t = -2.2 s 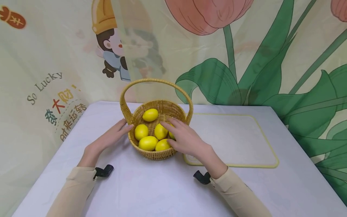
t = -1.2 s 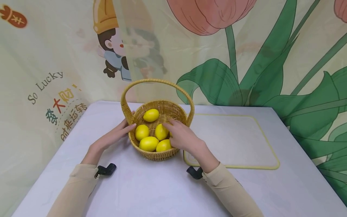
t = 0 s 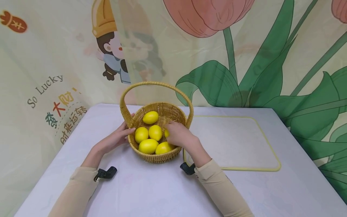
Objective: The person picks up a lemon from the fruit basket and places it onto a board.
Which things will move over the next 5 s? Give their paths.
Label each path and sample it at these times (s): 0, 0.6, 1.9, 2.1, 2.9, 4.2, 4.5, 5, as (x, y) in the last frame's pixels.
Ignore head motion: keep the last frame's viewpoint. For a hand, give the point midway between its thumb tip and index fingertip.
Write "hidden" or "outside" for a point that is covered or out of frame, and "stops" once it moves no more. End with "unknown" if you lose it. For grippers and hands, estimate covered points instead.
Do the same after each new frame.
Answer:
yellow lemon: (169, 133) (166, 133) (168, 133) (169, 131) (184, 125) (203, 115) (204, 115) (201, 115)
right hand: (165, 132) (162, 132) (162, 134) (162, 133) (176, 127) (197, 116) (197, 115) (194, 114)

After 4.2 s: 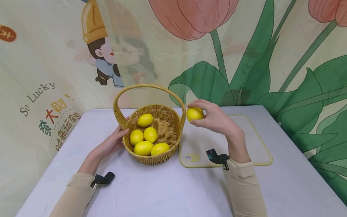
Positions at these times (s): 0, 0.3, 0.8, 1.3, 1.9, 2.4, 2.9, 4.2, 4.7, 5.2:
yellow lemon: (195, 115) (195, 114) (193, 115) (189, 117) (189, 122) (189, 122) (189, 122) (193, 123) stops
right hand: (189, 115) (190, 115) (187, 114) (184, 118) (185, 123) (184, 123) (183, 124) (187, 117) (190, 112) (190, 105)

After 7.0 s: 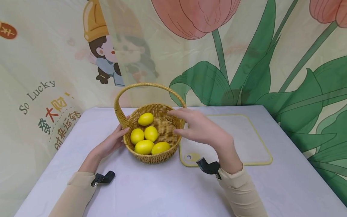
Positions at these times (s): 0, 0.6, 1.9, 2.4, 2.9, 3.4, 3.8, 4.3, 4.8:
yellow lemon: (160, 148) (160, 148) (160, 145) (160, 142) (160, 141) (160, 137) (161, 136) (162, 135) (165, 134)
right hand: (170, 124) (158, 134) (155, 147) (158, 143) (158, 142) (158, 138) (158, 137) stops

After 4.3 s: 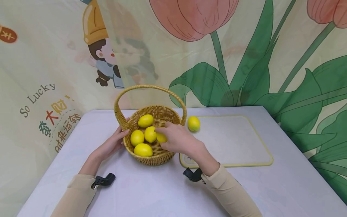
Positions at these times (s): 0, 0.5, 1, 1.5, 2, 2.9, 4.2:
yellow lemon: (162, 137) (164, 136) (174, 132) (187, 124) (195, 118) (203, 110) (205, 117)
right hand: (158, 138) (160, 138) (168, 135) (179, 126) (186, 120) (196, 109) (201, 113)

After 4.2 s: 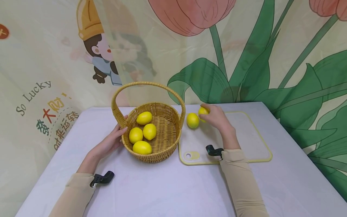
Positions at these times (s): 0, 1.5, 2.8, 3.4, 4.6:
right hand: (200, 110) (203, 113) (202, 110) (196, 111) (177, 125)

